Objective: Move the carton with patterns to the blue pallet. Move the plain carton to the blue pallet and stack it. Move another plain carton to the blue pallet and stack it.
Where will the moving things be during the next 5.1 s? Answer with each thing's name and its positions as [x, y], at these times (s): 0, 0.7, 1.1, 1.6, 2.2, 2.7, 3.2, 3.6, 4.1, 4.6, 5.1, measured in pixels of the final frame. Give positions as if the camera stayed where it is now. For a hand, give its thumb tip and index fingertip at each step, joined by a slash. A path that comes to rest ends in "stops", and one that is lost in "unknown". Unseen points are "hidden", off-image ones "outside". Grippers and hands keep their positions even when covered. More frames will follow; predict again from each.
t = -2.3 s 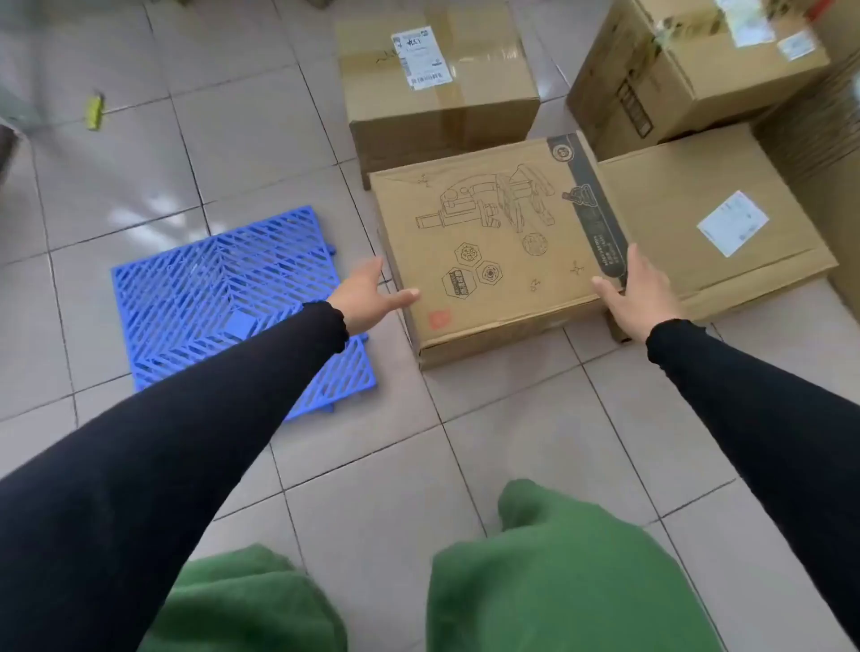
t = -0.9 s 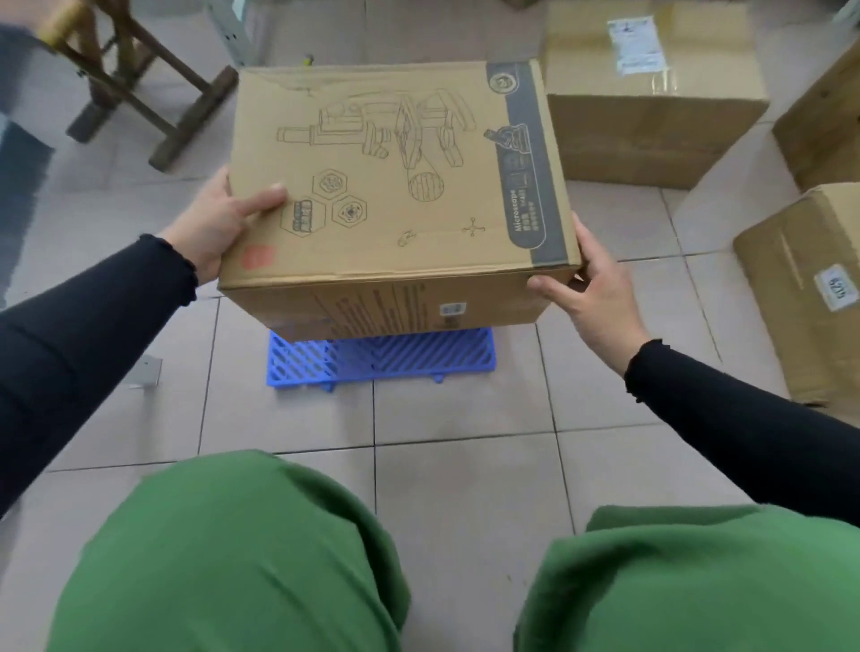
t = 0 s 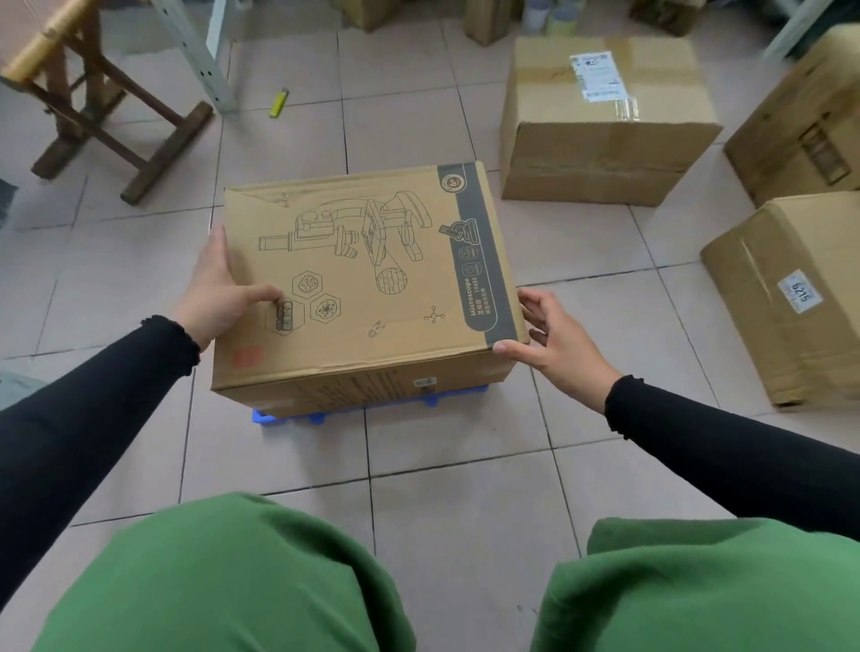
carton with microscope drawing: [365, 285] [369, 360] stops
worn plain carton with barcode: [793, 296] [793, 296] [793, 296] outside [827, 214] [425, 104] [347, 208] [349, 212] [355, 188] stops
left hand: [285, 290]/[247, 228] [685, 228]/[697, 175] outside/[825, 239] outside/[778, 267] [712, 173]/[690, 150] [226, 20]/[223, 40] [172, 199]/[172, 168] [184, 204]/[168, 167] [427, 129]/[412, 51] [737, 125]/[715, 64] [733, 151]/[701, 113]
right hand: [487, 343]/[512, 295] [780, 291]/[811, 241] outside outside outside [676, 130]/[700, 84] [519, 257]/[543, 197] [522, 270]/[545, 210] [635, 189]/[657, 131] [853, 184]/outside outside

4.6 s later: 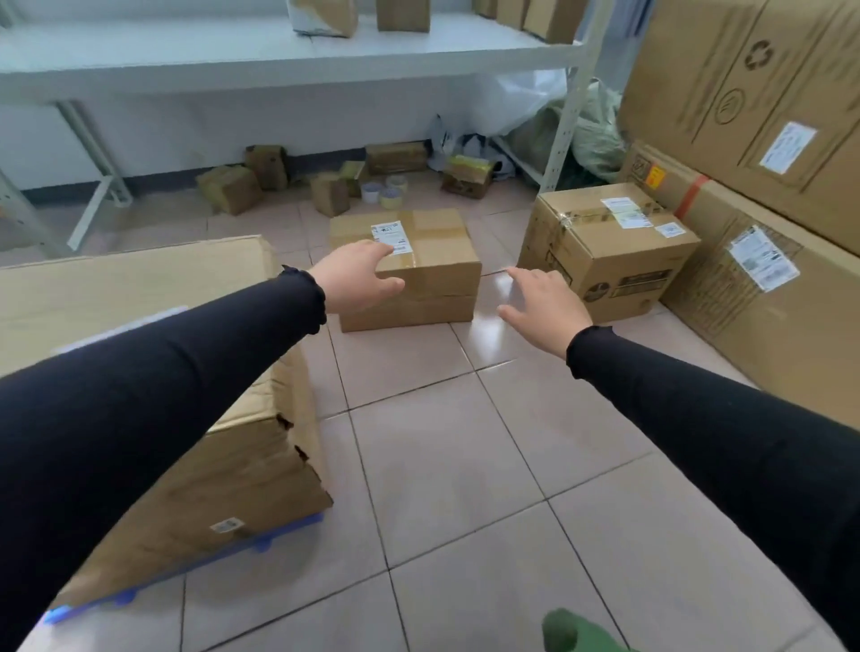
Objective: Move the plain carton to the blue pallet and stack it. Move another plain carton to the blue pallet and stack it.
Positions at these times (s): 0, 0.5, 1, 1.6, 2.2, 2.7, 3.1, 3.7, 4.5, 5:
plain carton with brown tape: [410, 266] [410, 266] [410, 266] [446, 250] [469, 269] [436, 80] [39, 214] outside [82, 348] [82, 348]
left hand: [402, 277]/[390, 240] [465, 282]/[442, 259] [382, 269]/[347, 256] [355, 273]/[322, 271] [383, 278]/[365, 288] [244, 39]/[213, 70] outside outside [66, 164]/[14, 83] [526, 177]/[499, 137]
right hand: [503, 303]/[512, 266] [569, 277]/[573, 252] [468, 269]/[473, 257] [469, 277]/[481, 259] [500, 295]/[521, 273] [511, 123]/[540, 87] [266, 255]/[307, 139] [153, 364]/[227, 251] [336, 299]/[351, 183] [606, 211]/[618, 159]

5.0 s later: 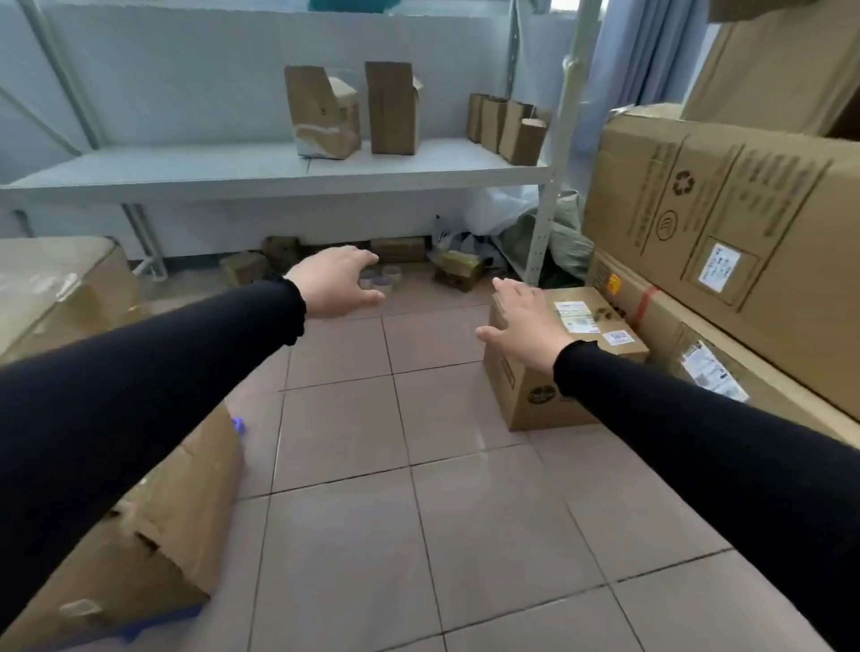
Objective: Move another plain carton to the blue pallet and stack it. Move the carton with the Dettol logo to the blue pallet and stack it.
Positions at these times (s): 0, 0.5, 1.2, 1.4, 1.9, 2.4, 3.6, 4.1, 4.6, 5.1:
plain carton with brown tape: [60, 296] [60, 296] [60, 296] [60, 296] [60, 296] [60, 296] [60, 296] [60, 296] [60, 296] outside
Dettol logo carton: [558, 360] [558, 360] [537, 353] [500, 321] [234, 58] outside outside outside outside outside
left hand: [385, 292]/[375, 255] [526, 353]/[501, 337] [492, 325]/[485, 337] [444, 281]/[440, 288] outside unknown
right hand: [477, 325]/[499, 276] [612, 343]/[634, 326] [579, 355]/[605, 322] [550, 317]/[573, 279] [338, 68]/[371, 7] outside outside outside outside outside/[68, 322]

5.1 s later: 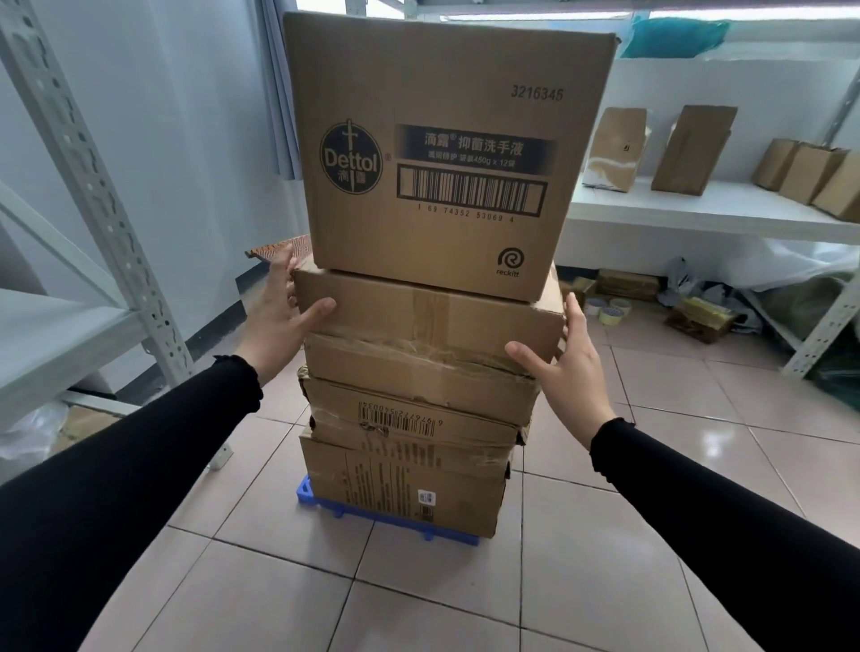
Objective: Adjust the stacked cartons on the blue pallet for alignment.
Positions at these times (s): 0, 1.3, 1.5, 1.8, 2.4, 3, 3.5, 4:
left hand: [336, 300]/[302, 248] [333, 380]/[319, 357] [329, 385]/[315, 358] [332, 410]/[303, 378] [336, 440]/[316, 419] [334, 438]/[313, 417] [331, 437]/[312, 412] [326, 427]/[303, 403]
right hand: [505, 343]/[567, 293] [482, 414]/[505, 385] [479, 416]/[501, 386] [468, 443]/[523, 394] [465, 472]/[491, 441] [465, 462]/[493, 439] [459, 467]/[486, 441] [467, 469]/[488, 442]

